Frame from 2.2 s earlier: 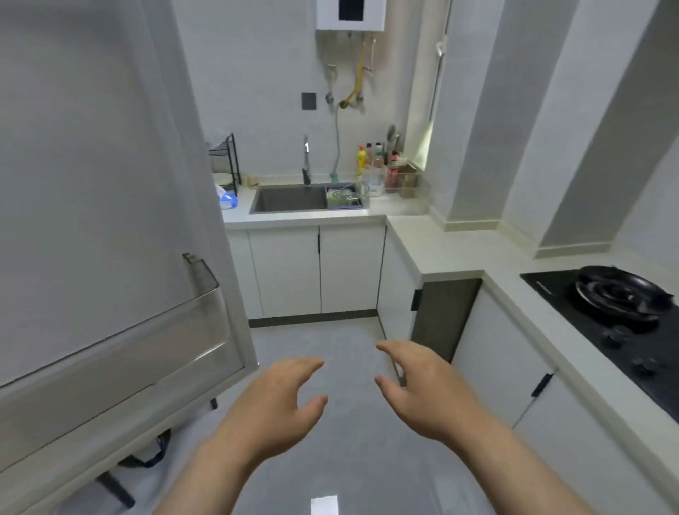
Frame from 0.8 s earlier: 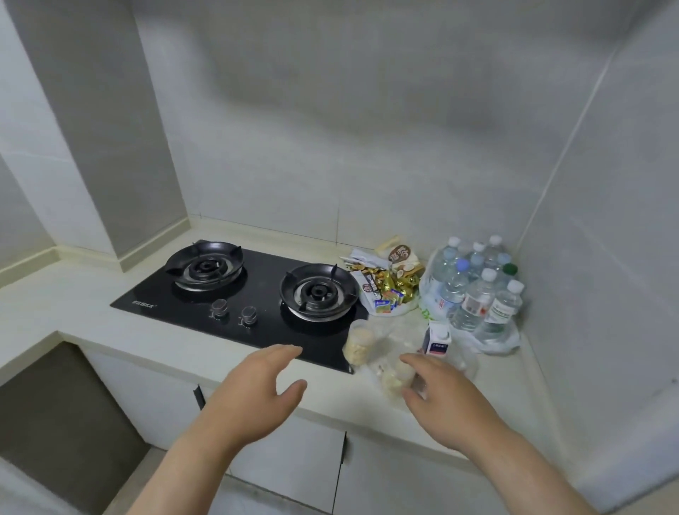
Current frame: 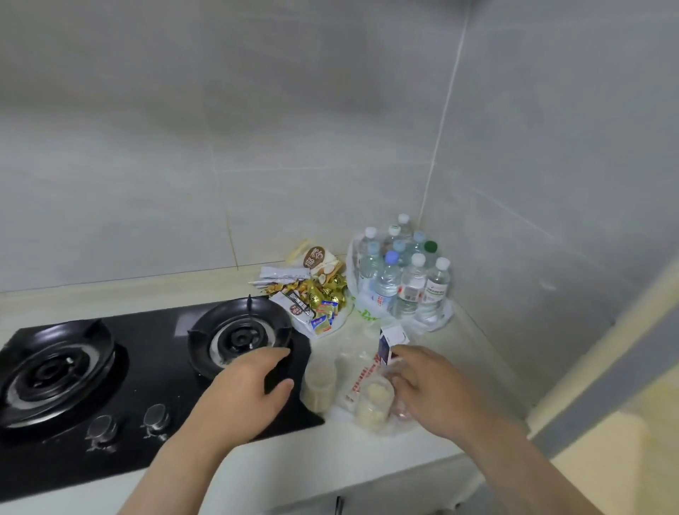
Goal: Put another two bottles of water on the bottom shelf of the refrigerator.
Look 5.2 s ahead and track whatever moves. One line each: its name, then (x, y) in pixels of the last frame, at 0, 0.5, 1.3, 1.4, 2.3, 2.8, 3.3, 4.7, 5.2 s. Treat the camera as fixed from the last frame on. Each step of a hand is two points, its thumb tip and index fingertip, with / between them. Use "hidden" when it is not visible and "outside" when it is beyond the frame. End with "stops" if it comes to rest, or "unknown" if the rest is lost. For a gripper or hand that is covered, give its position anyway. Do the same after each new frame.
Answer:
red-label water bottle: (367, 245) (367, 245) (367, 245) (367, 245) (367, 245) (369, 250) (365, 247) (386, 221) (501, 319)
red-label water bottle: (403, 231) (403, 231) (403, 231) (403, 231) (403, 231) (403, 233) (406, 228) (459, 220) (635, 366)
left hand: (289, 376)/(288, 341) (353, 311)/(350, 288) (381, 273)/(377, 256) (381, 269)/(377, 253) (377, 234)/(369, 225) (376, 241)/(374, 236) (373, 233)/(369, 229) (406, 153)/(403, 136) (554, 255)/(555, 222)
right hand: (397, 377)/(387, 352) (441, 307)/(435, 284) (437, 266)/(434, 253) (436, 263)/(433, 250) (406, 216)/(406, 207) (398, 228)/(401, 225) (402, 217)/(405, 215) (475, 163)/(473, 156) outside

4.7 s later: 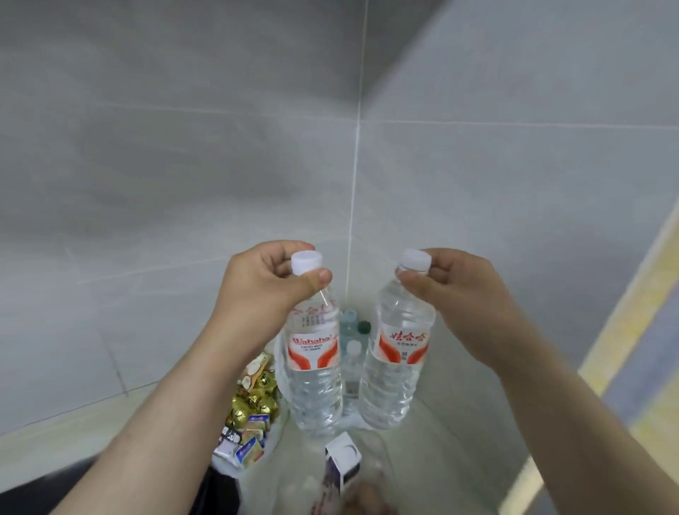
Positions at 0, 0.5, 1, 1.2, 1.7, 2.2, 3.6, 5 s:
red-label water bottle: (313, 350) outside hidden hidden hidden hidden hidden hidden
red-label water bottle: (400, 345) outside hidden hidden hidden hidden hidden hidden
left hand: (325, 272)/(318, 254) (523, 405)/(515, 364) unknown
right hand: (403, 275)/(400, 268) outside unknown

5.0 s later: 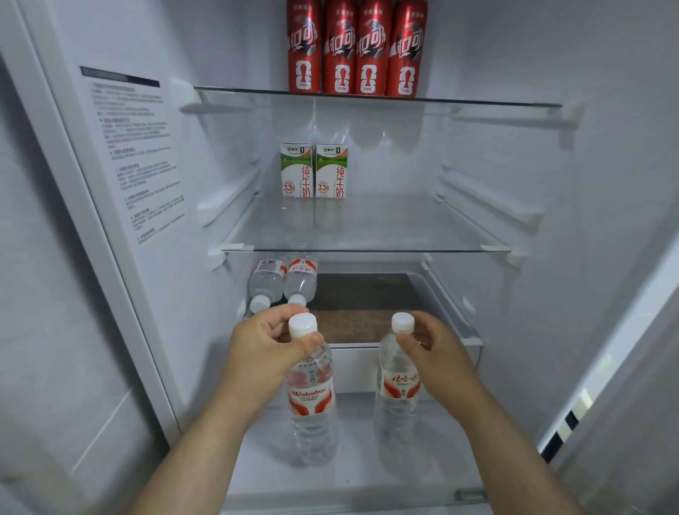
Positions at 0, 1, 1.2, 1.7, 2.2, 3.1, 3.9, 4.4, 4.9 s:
red-label water bottle: (311, 395) (294, 347) (282, 351) (288, 317) (278, 294) (259, 269) (266, 254) stops
red-label water bottle: (398, 388) (403, 354) stops
left hand: (319, 335)/(314, 309) (262, 308)/(270, 285) (248, 307)/(265, 306) (273, 362)/(266, 311) (287, 320)/(264, 281) (251, 293)/(262, 282) (254, 269)/(269, 271) (265, 284)/(274, 284) (326, 323)/(339, 327)
right hand: (396, 332)/(401, 314) (300, 400)/(302, 343) (299, 382)/(300, 322) (307, 310)/(306, 281) (283, 279)/(276, 278) (254, 253)/(260, 258) (267, 237)/(274, 248) (270, 247)/(273, 258) (343, 286)/(345, 275)

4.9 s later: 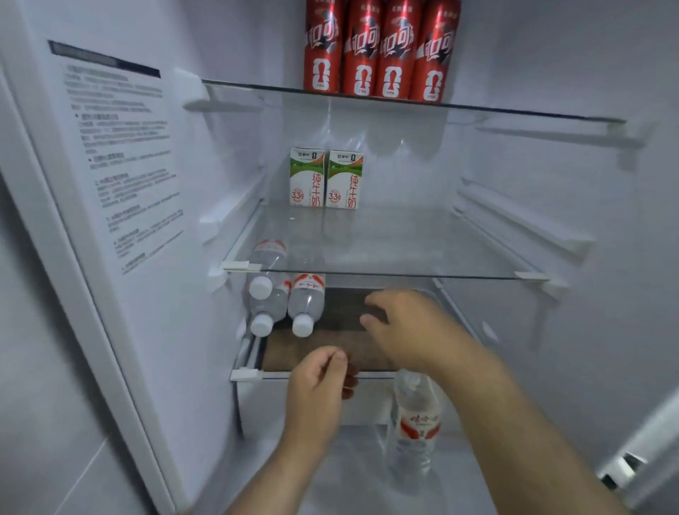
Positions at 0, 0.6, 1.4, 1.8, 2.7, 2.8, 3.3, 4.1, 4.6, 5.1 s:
red-label water bottle: (415, 427) (428, 436) (440, 461) (428, 455) (340, 311) (336, 304) (303, 288) (304, 269) stops
left hand: (339, 354)/(355, 359) (439, 455)/(424, 410) (392, 434)/(377, 390) (396, 428)/(373, 375) (319, 379)/(299, 360) (319, 377)/(299, 356) (320, 375)/(305, 342) (321, 376)/(302, 352) (318, 375)/(300, 356) (314, 376)/(296, 357)
right hand: (361, 313)/(362, 299) (420, 384)/(422, 368) (479, 438)/(460, 421) (439, 450)/(418, 404) (346, 289)/(350, 277) (340, 280)/(346, 269) (292, 270)/(298, 263) (294, 250)/(294, 254) (317, 293)/(321, 266) (376, 375)/(387, 362)

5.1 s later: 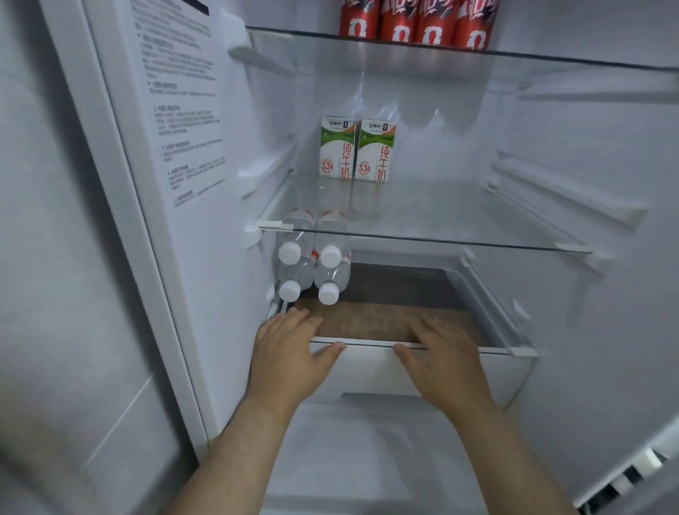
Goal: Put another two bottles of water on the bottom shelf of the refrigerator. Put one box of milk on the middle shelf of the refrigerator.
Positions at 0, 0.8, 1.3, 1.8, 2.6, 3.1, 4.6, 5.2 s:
left hand: (340, 341)/(321, 323) (343, 341)/(324, 325) (383, 447)/(366, 398) outside unknown
right hand: (401, 343)/(411, 333) (421, 353)/(418, 338) (499, 489)/(499, 427) outside unknown

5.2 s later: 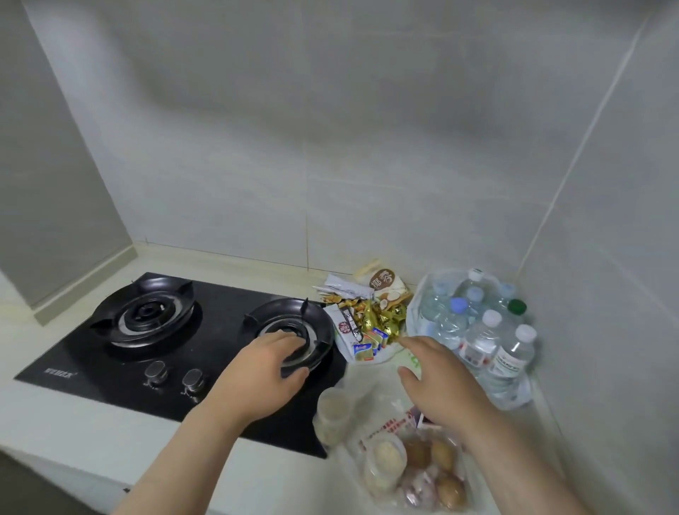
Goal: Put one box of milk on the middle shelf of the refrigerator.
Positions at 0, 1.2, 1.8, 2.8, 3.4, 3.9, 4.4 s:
blue and white milk carton: (425, 420) (425, 420) (430, 403) (370, 329) (319, 346) (207, 369) outside
left hand: (307, 365)/(307, 335) (374, 389)/(380, 365) (358, 403)/(360, 375) (360, 349)/(358, 324) (317, 361)/(318, 342) (216, 387)/(207, 366) outside
right hand: (401, 365)/(396, 332) (440, 409)/(445, 367) (437, 417)/(429, 376) (391, 324)/(391, 303) (339, 331)/(335, 314) (225, 345)/(211, 333) outside

